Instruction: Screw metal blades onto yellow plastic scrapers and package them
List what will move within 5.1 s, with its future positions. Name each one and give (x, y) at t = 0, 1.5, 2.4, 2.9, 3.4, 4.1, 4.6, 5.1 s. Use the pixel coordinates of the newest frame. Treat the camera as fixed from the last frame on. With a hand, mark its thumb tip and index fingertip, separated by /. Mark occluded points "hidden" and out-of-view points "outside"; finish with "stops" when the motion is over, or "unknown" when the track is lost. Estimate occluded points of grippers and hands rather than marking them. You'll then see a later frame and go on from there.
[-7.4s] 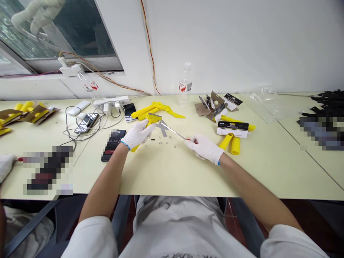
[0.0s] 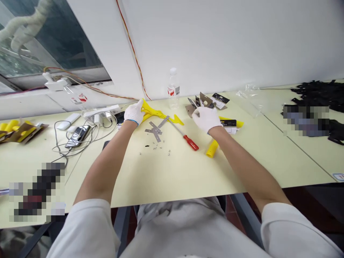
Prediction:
red-handled screwdriver: (185, 137) (185, 137) (185, 137) (185, 137) (185, 137) (193, 130) (177, 138) (181, 129)
yellow plastic scraper: (214, 145) (210, 124) (176, 135) (152, 125) (132, 130) (140, 137) (144, 137) (140, 134)
black and white cardboard sleeve: (228, 126) (208, 111) (171, 124) (167, 144) (207, 101) (207, 104) stops
left hand: (144, 112)/(142, 101) (160, 114)/(162, 111) (157, 117)/(150, 130) (137, 113)/(134, 121) (112, 114)/(118, 118) (144, 127)/(142, 124) (152, 128)/(151, 129) (148, 128)/(141, 120)
right hand: (195, 114)/(194, 115) (206, 122)/(205, 126) (179, 126)/(183, 117) (177, 142)/(175, 144) (207, 106)/(207, 102) (192, 131)/(197, 136) (177, 142)/(183, 149) (183, 133)/(184, 138)

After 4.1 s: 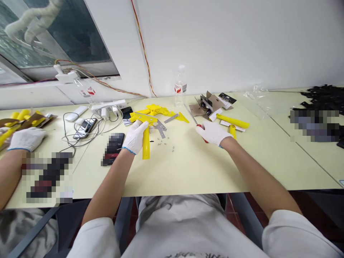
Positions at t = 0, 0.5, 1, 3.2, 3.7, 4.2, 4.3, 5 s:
red-handled screwdriver: (199, 128) (183, 134) (188, 125) (184, 140) stops
yellow plastic scraper: (146, 132) (150, 132) (145, 128) hidden hidden (150, 126) stops
left hand: (150, 122)/(148, 119) (158, 124)/(156, 125) (154, 123)/(147, 115) unknown
right hand: (196, 129)/(201, 134) (182, 139)/(187, 147) (188, 130)/(189, 136) (182, 139)/(187, 150) (181, 140)/(188, 148) (182, 139)/(189, 148) stops

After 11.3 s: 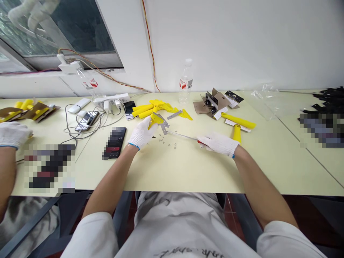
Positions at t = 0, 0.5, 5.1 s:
red-handled screwdriver: (196, 140) (196, 130) (185, 138)
right hand: (196, 138)/(204, 148) (196, 131)/(203, 141) (184, 138)/(188, 147)

